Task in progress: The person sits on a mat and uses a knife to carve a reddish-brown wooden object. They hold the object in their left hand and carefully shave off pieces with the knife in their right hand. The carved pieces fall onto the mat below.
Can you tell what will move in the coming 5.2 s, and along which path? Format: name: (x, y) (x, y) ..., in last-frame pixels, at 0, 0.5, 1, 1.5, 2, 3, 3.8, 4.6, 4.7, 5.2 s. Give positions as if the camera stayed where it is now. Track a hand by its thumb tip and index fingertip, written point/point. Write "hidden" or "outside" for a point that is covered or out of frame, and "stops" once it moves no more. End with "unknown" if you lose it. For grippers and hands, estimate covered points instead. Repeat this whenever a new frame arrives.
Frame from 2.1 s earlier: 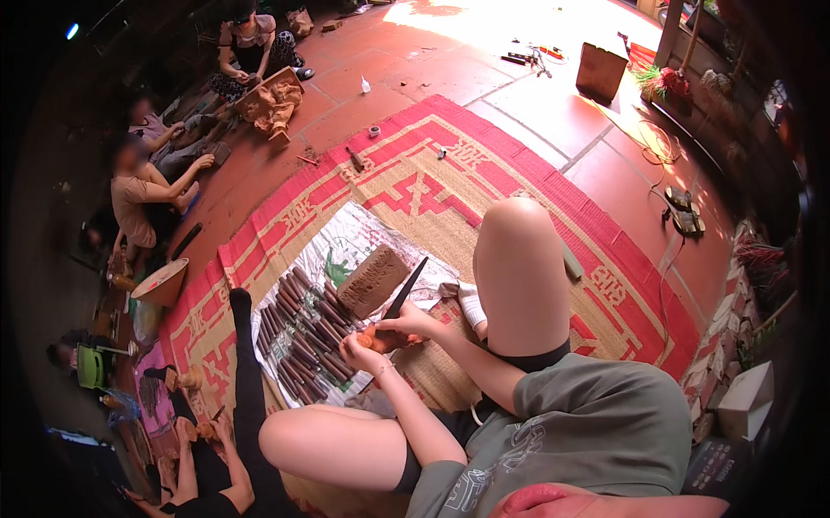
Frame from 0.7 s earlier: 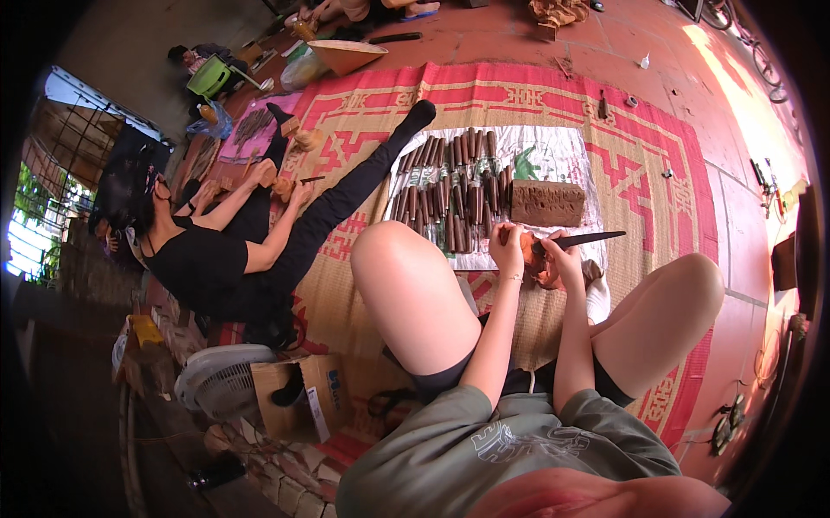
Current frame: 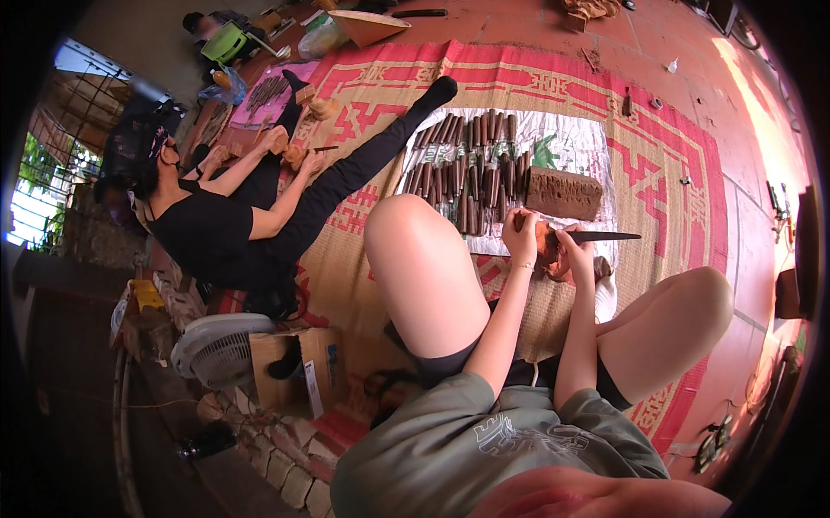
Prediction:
dark flat carving knife: (597, 236) (600, 235) (594, 235) (592, 232) (604, 237) (579, 226) (593, 227) (584, 240) (581, 238) (590, 232)
reddish-brown wooden figurine: (551, 249) (554, 250) (549, 249) (546, 249) (536, 247) (535, 252) (541, 256) (534, 252) (532, 249) (539, 253)
left hand: (533, 213)/(530, 217) (534, 214)/(530, 218) (527, 215)/(525, 219) (522, 215)/(521, 220) (501, 209)/(497, 216) (514, 214)/(515, 217) (519, 219)/(521, 219) (512, 217)/(514, 217) (512, 216)/(516, 217) (521, 218)/(523, 220)
right hand: (560, 232)/(564, 238) (559, 233)/(563, 237) (557, 233)/(560, 237) (553, 232)/(557, 238) (567, 233)/(570, 237) (543, 231)/(547, 229) (558, 231)/(558, 229) (550, 235)/(551, 232) (545, 234)/(546, 231) (554, 231)/(553, 227)

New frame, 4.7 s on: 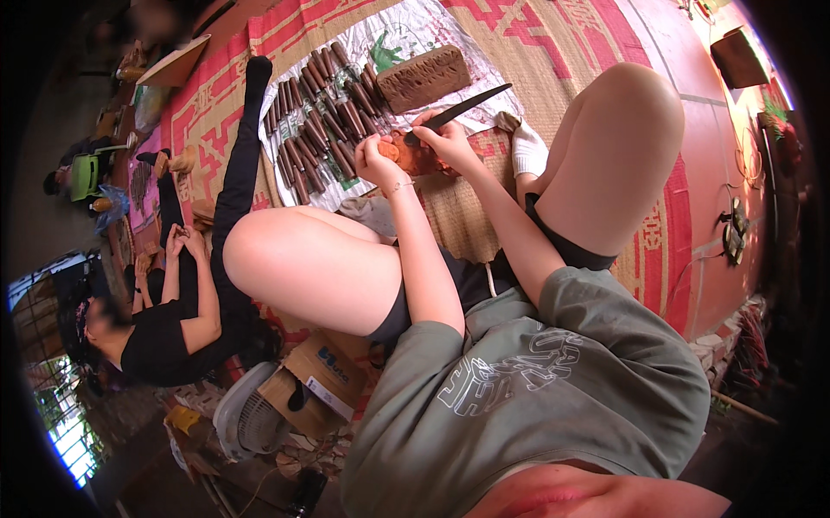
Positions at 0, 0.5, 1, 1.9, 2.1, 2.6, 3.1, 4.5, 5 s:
dark flat carving knife: (458, 110) (462, 100) (463, 100) (482, 103) (473, 99) (476, 99) (481, 104) (472, 104) (465, 115)
reddish-brown wooden figurine: (414, 154) (423, 153) (425, 155) (430, 148) (425, 148) (433, 151) (435, 153) (430, 153) (422, 152)
left hand: (373, 138)/(378, 136) (382, 134)/(385, 134) (384, 134)/(387, 131) (385, 123)/(391, 123) (384, 125)/(388, 124) (386, 130)/(389, 129) (389, 128)/(392, 127) (385, 132)/(388, 130) (382, 132)/(386, 129)
right hand: (418, 130)/(417, 127) (423, 122)/(420, 119) (427, 121)/(422, 116) (442, 120)/(436, 115) (429, 118)/(425, 115) (440, 118)/(435, 115) (442, 116)/(437, 114) (430, 119)/(426, 117) (422, 127)/(421, 126)

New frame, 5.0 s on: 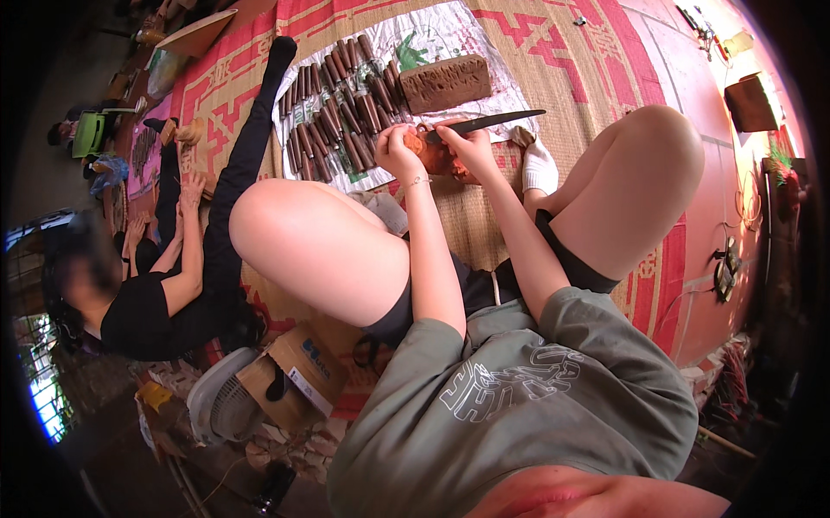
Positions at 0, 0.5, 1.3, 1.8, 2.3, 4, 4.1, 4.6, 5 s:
dark flat carving knife: (485, 123) (498, 116) (496, 119) (492, 118) (500, 118) (505, 116) (505, 112) (495, 112) (497, 111)
right hand: (442, 130)/(441, 128) (454, 117)/(450, 116) (457, 125)/(455, 125) (451, 124)/(448, 123) (462, 123)/(459, 122) (468, 121)/(464, 119) (471, 115)/(466, 115) (461, 121)/(457, 121) (463, 122)/(460, 123)

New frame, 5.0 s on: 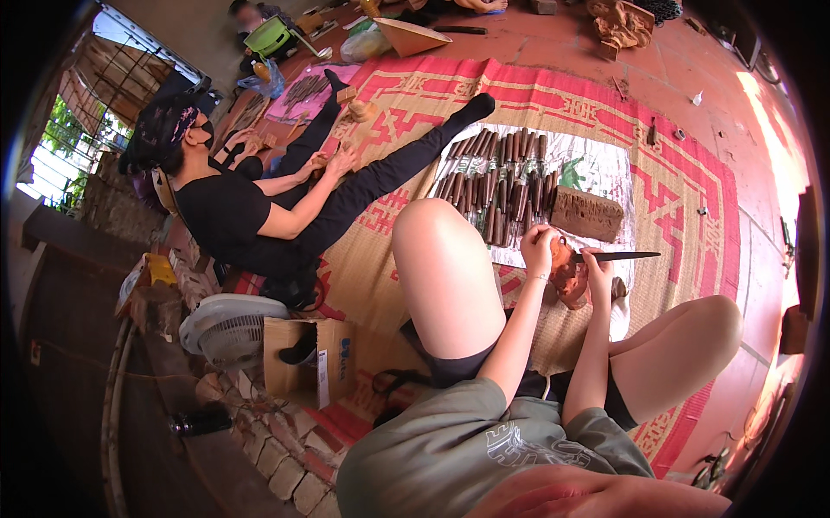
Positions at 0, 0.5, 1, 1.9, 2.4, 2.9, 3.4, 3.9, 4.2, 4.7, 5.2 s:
dark flat carving knife: (615, 256) (623, 254) (623, 252) (614, 245) (613, 245) (614, 246) (616, 243) (615, 240) (617, 244) stops

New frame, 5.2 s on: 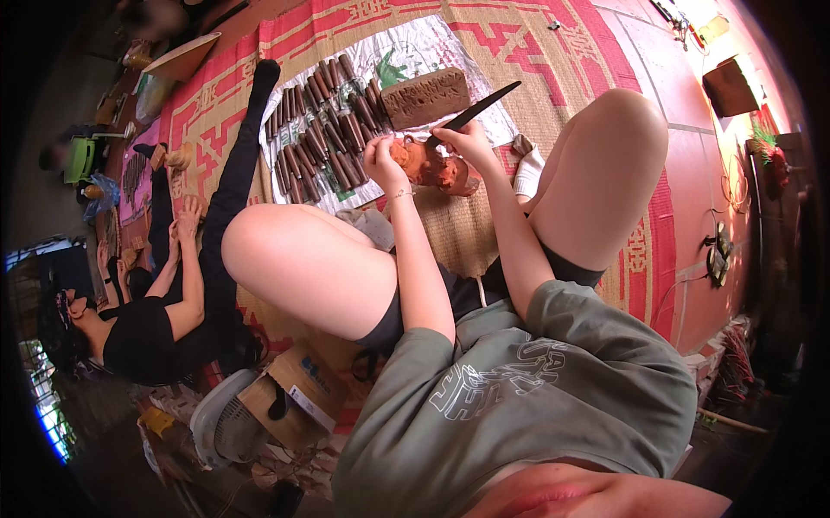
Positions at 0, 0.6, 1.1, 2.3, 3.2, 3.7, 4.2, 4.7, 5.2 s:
dark flat carving knife: (473, 111) (473, 110) (477, 108) (458, 127) (460, 126) (454, 125) (452, 131) (455, 130) (460, 131)
reddish-brown wooden figurine: (433, 166) (431, 166) (421, 174) (426, 189) (425, 163) (407, 171) (403, 172) (404, 173) (409, 172)
left hand: (387, 139)/(390, 138) (382, 131)/(366, 134) (355, 141)/(362, 145) (367, 146)/(382, 155) (387, 130)/(387, 138) (361, 156)/(353, 154) (361, 159)/(356, 159) stops
right hand: (435, 129)/(435, 129) (438, 130)/(436, 129) (442, 124)/(439, 125) (434, 139)/(430, 142) (438, 131)/(433, 136) (421, 137)/(421, 137) (419, 148)/(418, 149) (421, 145)/(418, 147) (427, 144)/(425, 151)

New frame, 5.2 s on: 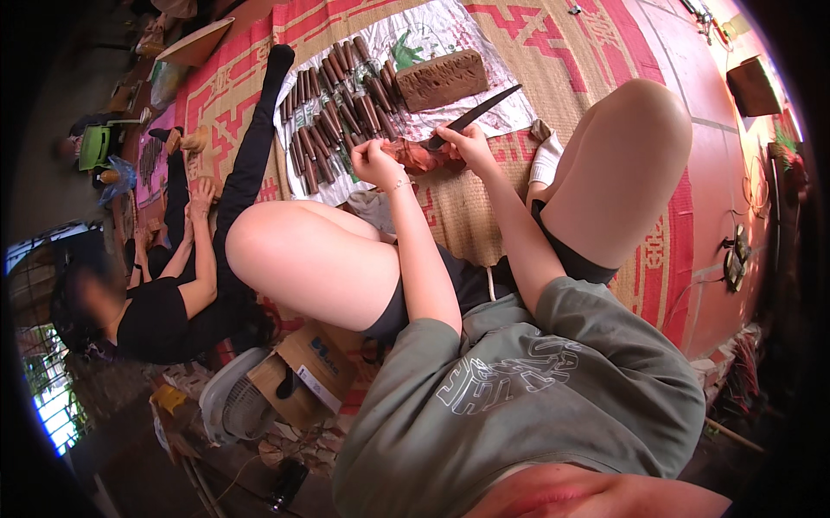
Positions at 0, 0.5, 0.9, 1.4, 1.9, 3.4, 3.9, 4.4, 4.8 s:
reddish-brown wooden figurine: (421, 155) (426, 153) (422, 153) (423, 154) (435, 156) stops
left hand: (374, 142)/(373, 143) (383, 138)/(383, 138) (387, 138)/(389, 134) (390, 136)/(392, 134) (403, 132)/(407, 133) (403, 130)/(405, 129) (409, 128)/(411, 127) (405, 127)/(408, 128) (402, 130)/(405, 129)
right hand: (439, 128)/(437, 134) (433, 117)/(434, 116) (424, 126)/(426, 124) (429, 123)/(429, 120) (442, 121)/(440, 117) stops

